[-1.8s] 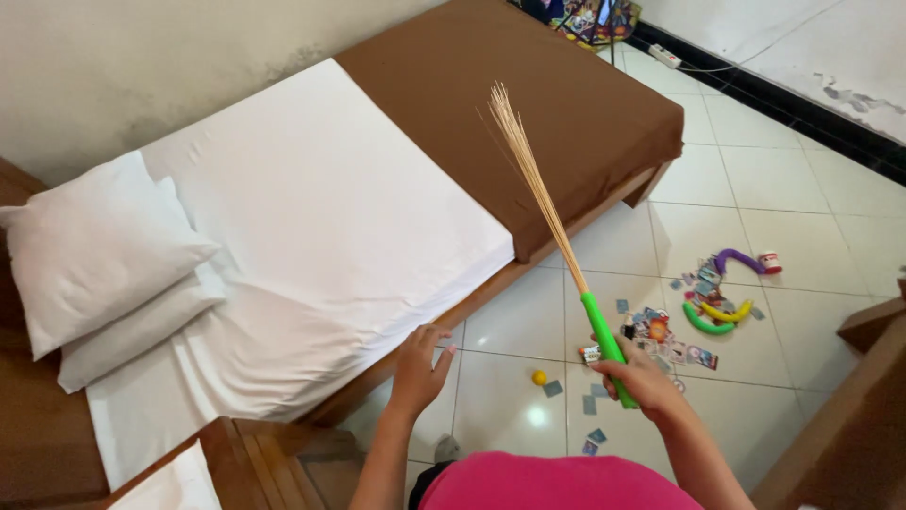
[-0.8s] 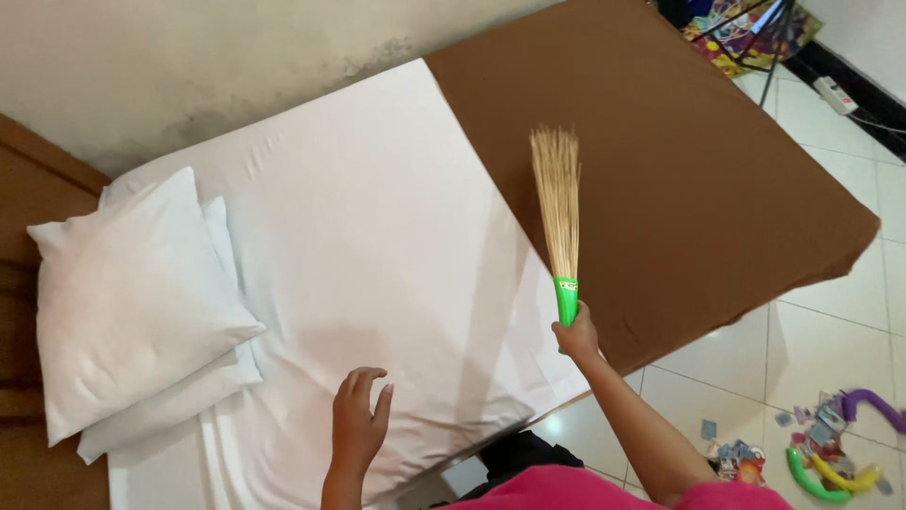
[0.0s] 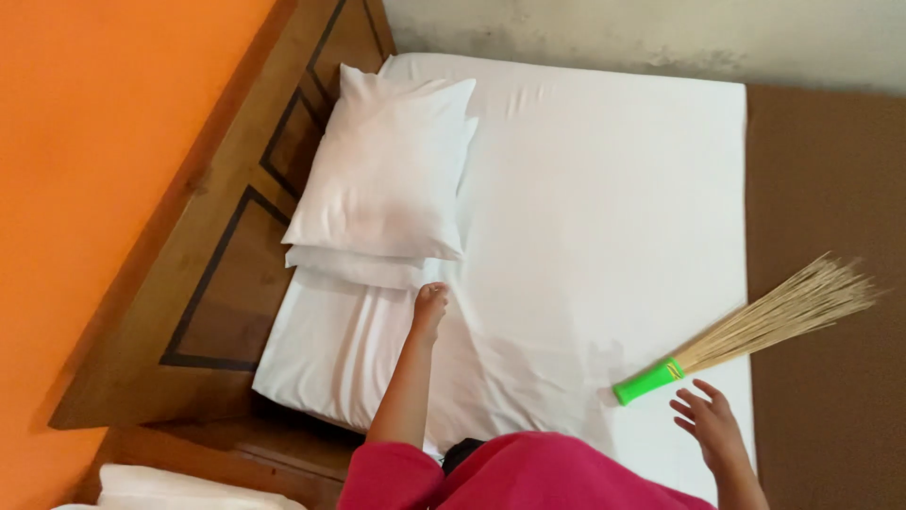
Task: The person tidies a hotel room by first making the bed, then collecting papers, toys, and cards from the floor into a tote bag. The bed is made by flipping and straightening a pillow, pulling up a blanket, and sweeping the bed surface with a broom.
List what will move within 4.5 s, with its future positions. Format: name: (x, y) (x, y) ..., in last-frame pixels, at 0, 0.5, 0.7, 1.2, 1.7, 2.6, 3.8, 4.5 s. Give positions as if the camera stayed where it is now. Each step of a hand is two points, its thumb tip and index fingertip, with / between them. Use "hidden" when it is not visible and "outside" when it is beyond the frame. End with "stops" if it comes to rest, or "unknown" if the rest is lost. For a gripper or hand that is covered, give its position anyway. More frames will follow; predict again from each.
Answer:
white pillow: (385, 167) (448, 219) (452, 229) (536, 242) (741, 465) (797, 486) (727, 504) outside
left hand: (449, 288)/(447, 285) (456, 274)/(460, 283) (443, 281)/(447, 281) (555, 268)/(551, 275) (660, 426)/(644, 443) (710, 311)/(703, 301) (601, 303)/(602, 298) (661, 493)/(665, 445)
right hand: (685, 392)/(696, 383) outside/(809, 509) outside (677, 479)/(709, 448) outside outside unknown

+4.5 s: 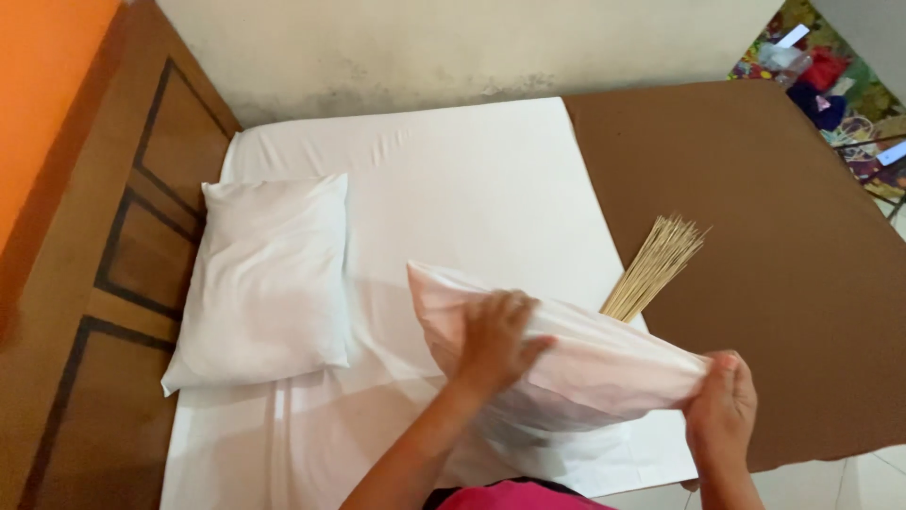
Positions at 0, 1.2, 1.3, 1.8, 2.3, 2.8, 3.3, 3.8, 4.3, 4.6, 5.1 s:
white pillow: (559, 361) (546, 310) (526, 294) (521, 302) (537, 290) (555, 273) (548, 279) (540, 289) (520, 280) (501, 296) (543, 333)
left hand: (549, 341)/(529, 304) (384, 234)/(389, 262) (366, 224)/(376, 256) (392, 209)/(385, 232) (465, 295)/(482, 300) (481, 242)/(493, 229) (452, 270)/(470, 252) (407, 255)/(425, 243) (404, 268)/(417, 259) (414, 260)/(378, 237) (474, 246)/(482, 257)
right hand: (719, 354)/(697, 363) (730, 263)/(695, 288) (722, 249)/(688, 274) (703, 263)/(678, 283) (722, 268)/(694, 291) (664, 307)/(672, 307) (688, 276)/(661, 261) (670, 308)/(648, 298) (551, 258)/(581, 212) (528, 309)/(561, 277) (578, 359)/(611, 334)

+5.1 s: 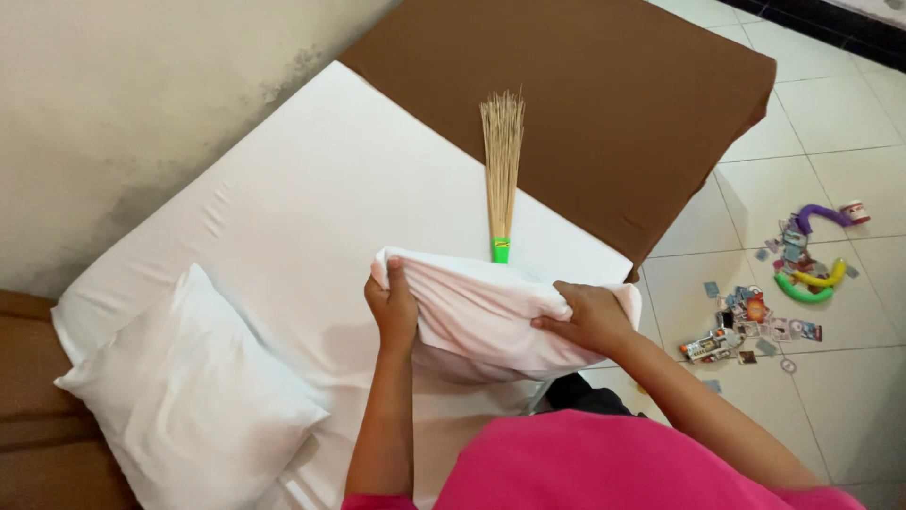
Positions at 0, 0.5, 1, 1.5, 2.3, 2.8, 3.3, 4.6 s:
white pillow: (495, 319) (559, 338) (551, 332) (533, 338) (648, 422) outside outside outside
left hand: (393, 260)/(406, 267) (604, 275)/(589, 274) (523, 327)/(505, 278) (476, 274)/(464, 292) (730, 405)/(677, 395) outside outside outside
right hand: (537, 329)/(557, 290) (578, 326)/(587, 279) (643, 341)/(639, 323) (627, 355)/(627, 338) (621, 489)/(708, 501) outside outside outside

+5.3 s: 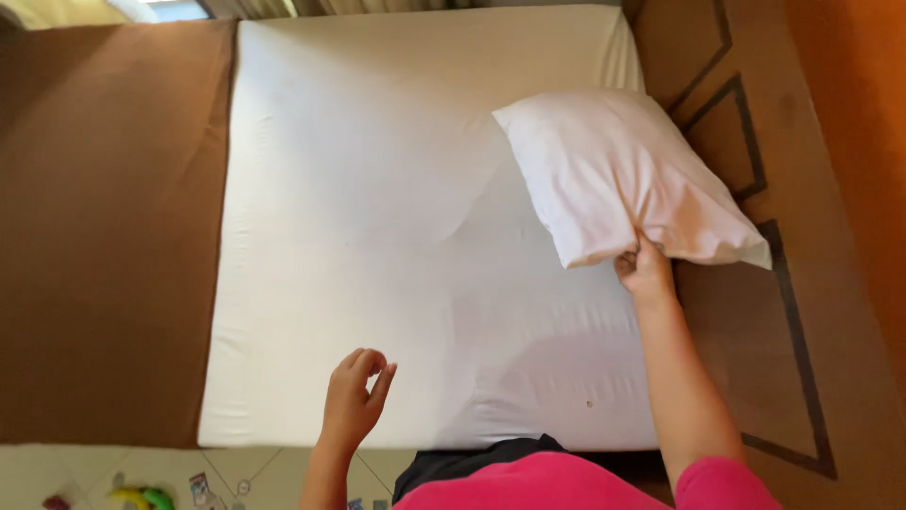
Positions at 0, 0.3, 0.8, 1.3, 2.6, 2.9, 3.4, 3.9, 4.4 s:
white pillow: (623, 181) (600, 206) (600, 206) (600, 206) hidden hidden hidden hidden hidden
brown blanket: (106, 234) (106, 234) (106, 234) (106, 234) (85, 372) (81, 360) (110, 345) (178, 298) (186, 311)
left hand: (391, 361)/(379, 367) (342, 371)/(330, 378) (213, 467)/(207, 476) (263, 477)/(272, 475) (188, 500)/(202, 492) (178, 509)/(189, 504) (236, 509)/(246, 501) (240, 459)/(249, 447) (266, 501)/(261, 507)
right hand: (634, 226)/(633, 234) (579, 311)/(576, 317) (443, 340)/(441, 345) (282, 395)/(290, 395) (263, 476)/(254, 469) (215, 318)/(223, 328) (245, 366)/(264, 367) (262, 338)/(261, 339) (296, 364)/(299, 366)

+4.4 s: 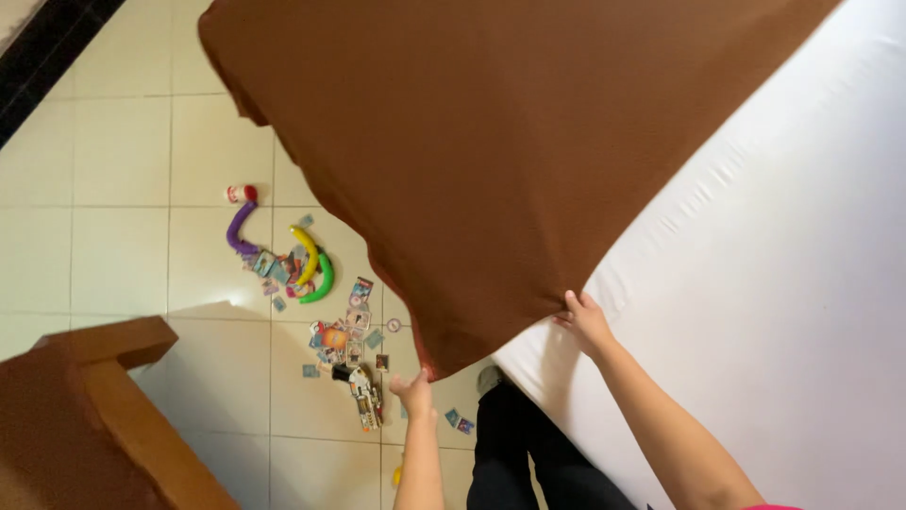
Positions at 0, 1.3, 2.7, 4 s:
brown blanket: (488, 142) (506, 32) outside outside
left hand: (426, 366)/(412, 363) (541, 181)/(539, 140) (605, 155)/(608, 121) (608, 149)/(611, 115)
right hand: (568, 290)/(559, 290) (688, 112)/(674, 125) (772, 28)/(769, 33) outside/(809, 2)

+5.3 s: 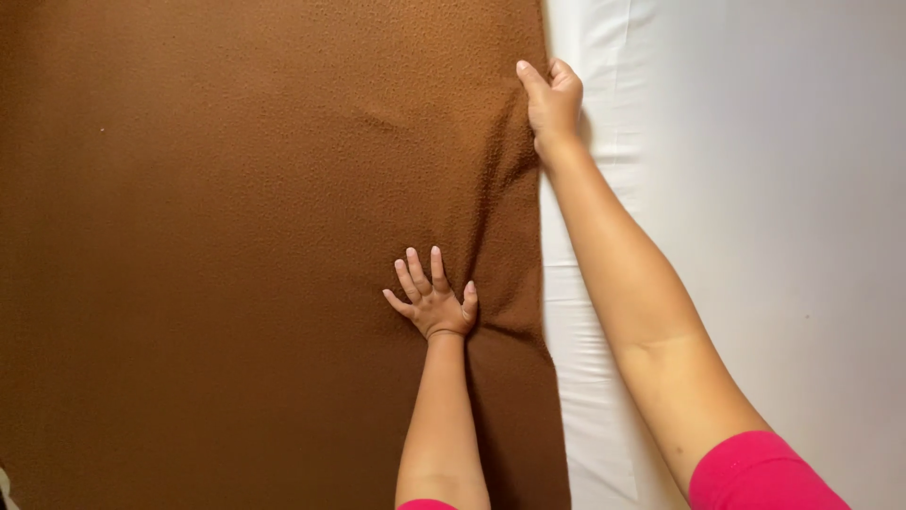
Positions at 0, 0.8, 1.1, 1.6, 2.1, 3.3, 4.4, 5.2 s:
brown blanket: (269, 227) (295, 351) (248, 344) (241, 300) (254, 327) (242, 275) (185, 229) (185, 229)
left hand: (467, 280)/(434, 249) (501, 271)/(452, 238) (560, 435)/(522, 386) outside outside outside outside outside
right hand: (515, 66)/(516, 67) (543, 256)/(556, 252) (556, 376)/(571, 365) (567, 492)/(580, 498) outside/(575, 499) (572, 503)/(582, 485) outside/(576, 505) outside

